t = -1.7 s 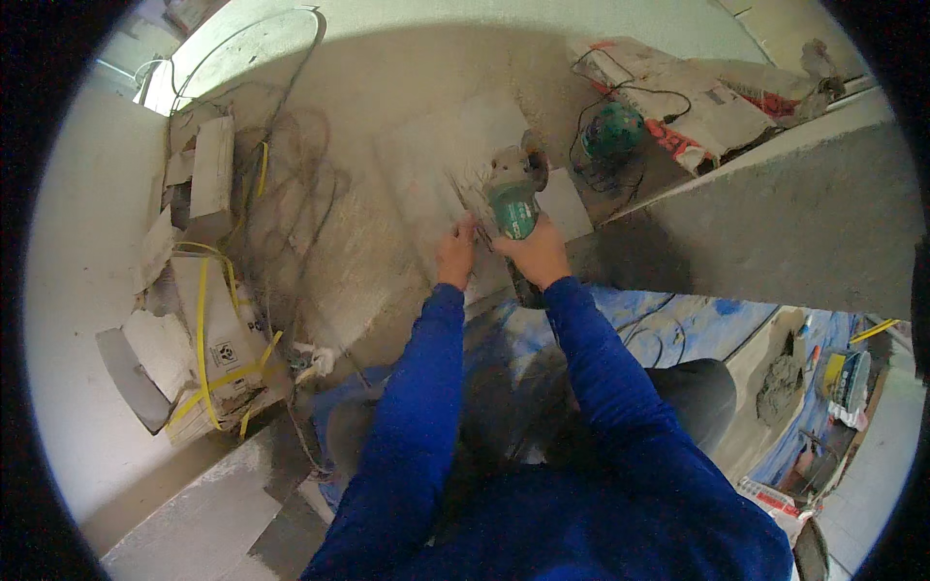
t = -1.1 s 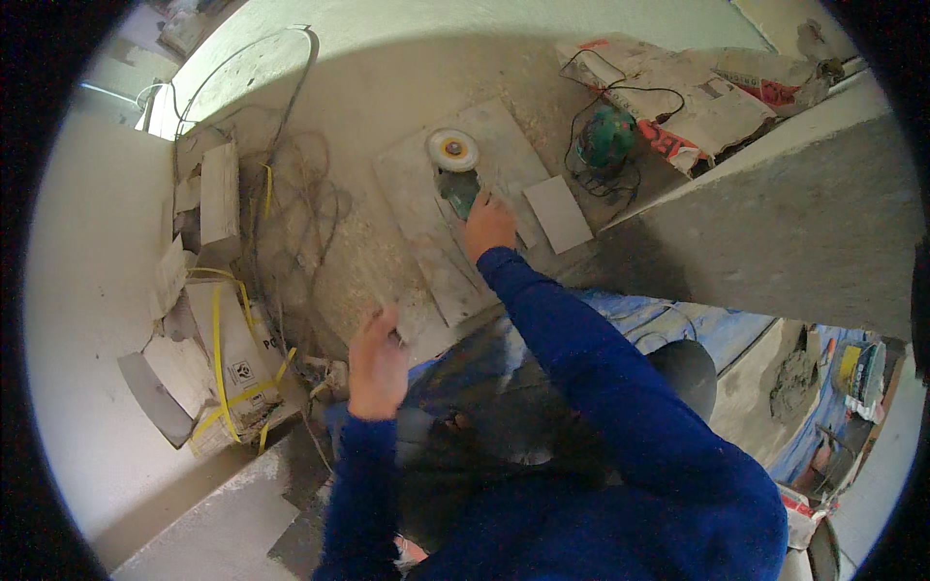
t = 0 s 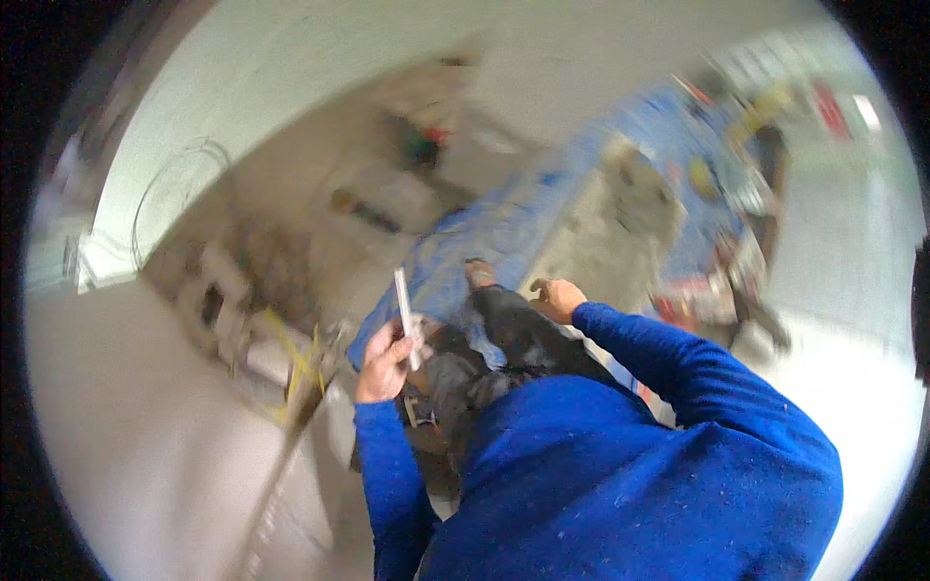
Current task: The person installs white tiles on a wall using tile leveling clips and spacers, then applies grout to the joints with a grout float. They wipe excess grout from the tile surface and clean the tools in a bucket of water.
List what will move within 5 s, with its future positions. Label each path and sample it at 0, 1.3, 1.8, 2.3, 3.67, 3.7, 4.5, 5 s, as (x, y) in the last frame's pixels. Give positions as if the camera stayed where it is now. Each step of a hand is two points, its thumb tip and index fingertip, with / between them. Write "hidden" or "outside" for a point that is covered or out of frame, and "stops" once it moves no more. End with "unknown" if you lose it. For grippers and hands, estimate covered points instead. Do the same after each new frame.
narrow white tile strip: (407, 315) (672, 139) (630, 98) hidden (699, 4) (699, 11) (679, 58) (689, 60)
small grey tile offcut: hidden hidden hidden hidden (721, 75) (721, 75) (661, 99) (657, 99)
left hand: (408, 338)/(417, 316) (673, 147)/(670, 151) (638, 103)/(616, 98) (631, 60)/(617, 57) (701, 2)/outside (700, 9)/(694, 4) (679, 55)/(674, 53) (689, 58)/(687, 62)
right hand: (532, 305)/(535, 291) (670, 288)/(665, 292) (694, 181)/(690, 188) (714, 93)/(711, 99) (700, 36)/(695, 39) (697, 44)/(691, 47) (665, 88)/(665, 93) (667, 92)/(665, 97)

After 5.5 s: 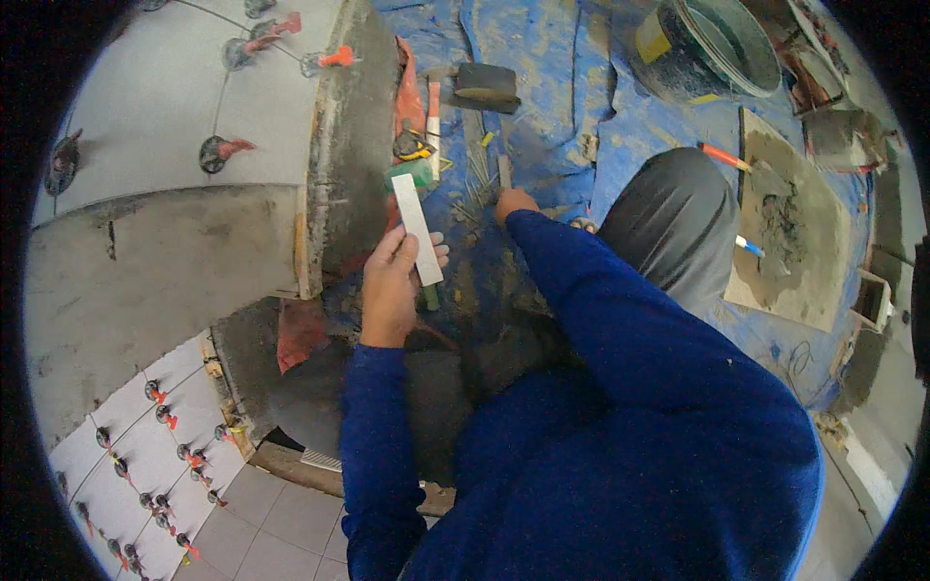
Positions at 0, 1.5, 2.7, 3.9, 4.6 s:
narrow white tile strip: (417, 228) (428, 215) (233, 383) (271, 137) hidden
left hand: (411, 235)/(421, 224) (417, 217)/(436, 212) (205, 423)/(174, 390) (273, 255)/(207, 206) unknown
right hand: (499, 208)/(503, 196) (515, 213)/(522, 209) (314, 358)/(286, 338) outside (277, 23)/(268, 26)

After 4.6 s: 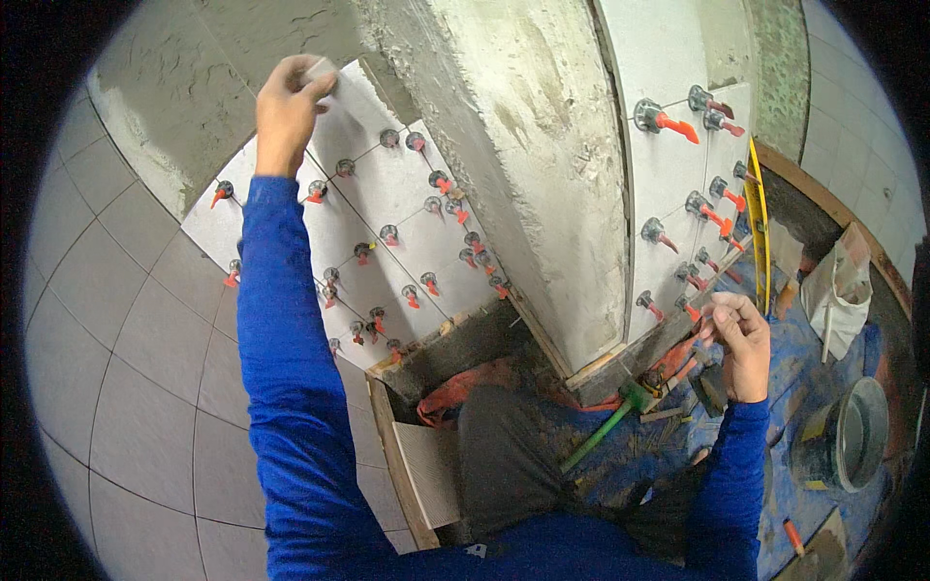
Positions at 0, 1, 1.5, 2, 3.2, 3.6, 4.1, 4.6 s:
narrow white tile strip: (321, 76) (392, 87) stops
left hand: (330, 74)/(317, 64) (377, 64)/(366, 54) (377, 63)/(361, 48) (378, 61)/(361, 47) (404, 108)/(367, 45) (399, 106)/(365, 45) (395, 89)/(366, 49) (388, 85)/(364, 52)
right hand: (721, 310)/(714, 300) (720, 323)/(716, 315) (714, 322)/(710, 316) (710, 324)/(708, 316) (695, 322)/(691, 312) stops

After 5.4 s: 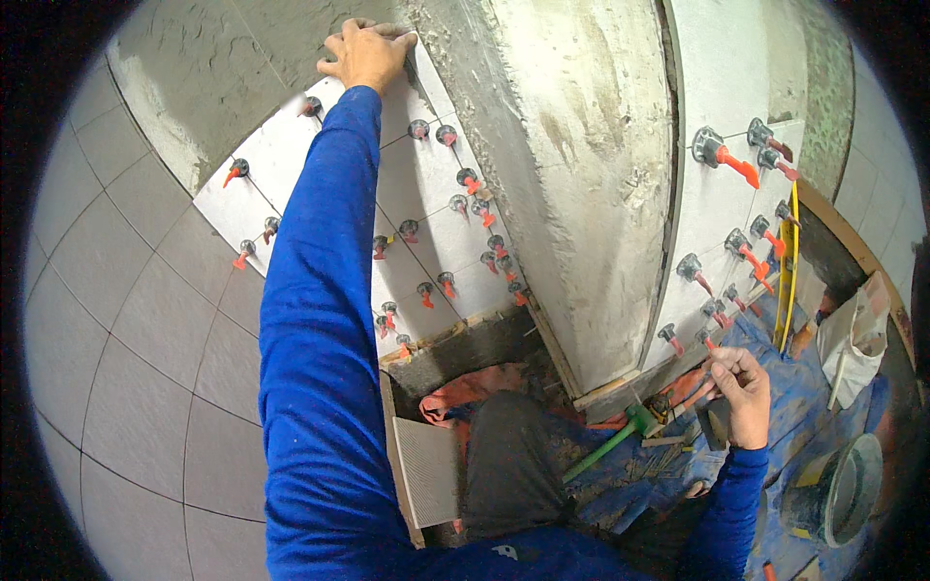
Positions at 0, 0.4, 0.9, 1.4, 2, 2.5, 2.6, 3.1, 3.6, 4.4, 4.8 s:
left hand: (411, 40)/(396, 31) (413, 41)/(395, 39) (412, 59)/(399, 37) (437, 89)/(402, 28) (436, 99)/(395, 28) (439, 109)/(398, 30) (438, 114)/(388, 34) (427, 88)/(381, 30) (363, 18)/(338, 7) (421, 120)/(432, 91) (398, 56)/(383, 57)

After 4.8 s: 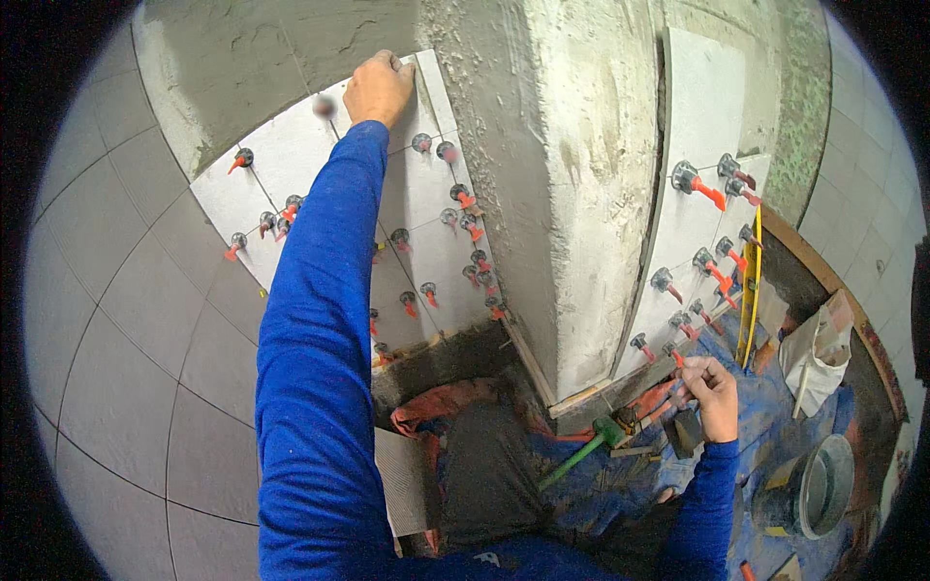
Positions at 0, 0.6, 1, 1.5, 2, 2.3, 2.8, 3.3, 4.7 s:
left hand: (410, 71)/(394, 70) (428, 92)/(422, 49) (423, 82)/(419, 50) (422, 75)/(415, 49) (411, 75)/(405, 40) (418, 78)/(414, 48) (420, 75)/(416, 48) (433, 116)/(423, 53) (405, 40)/(404, 36)

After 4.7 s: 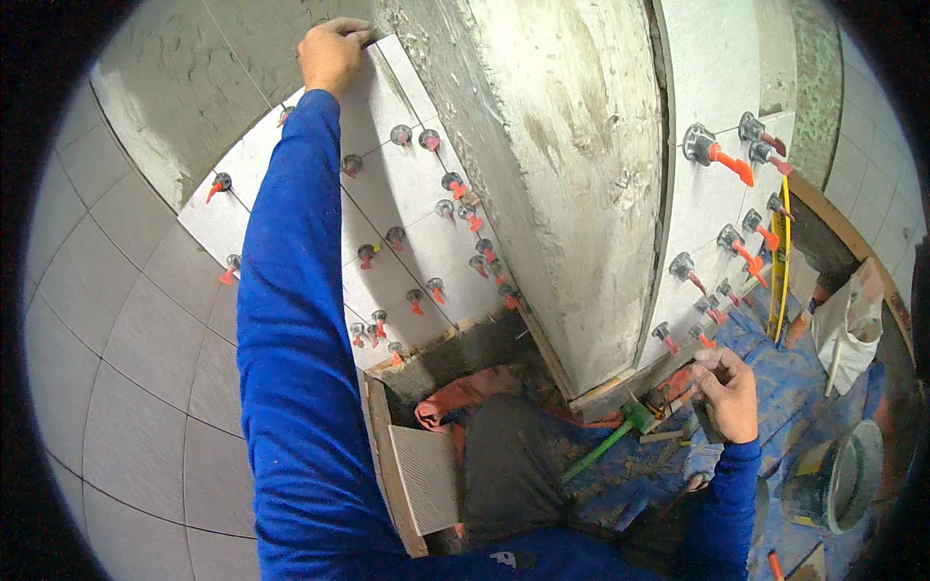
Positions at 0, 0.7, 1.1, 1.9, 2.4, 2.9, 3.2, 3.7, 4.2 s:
left hand: (368, 30)/(367, 26) (397, 47)/(383, 33) (394, 44)/(385, 33) (389, 42)/(382, 34) (387, 43)/(386, 33) (373, 45)/(369, 42) (384, 44)/(369, 42) (390, 57)/(355, 31) (400, 131)/(386, 127)

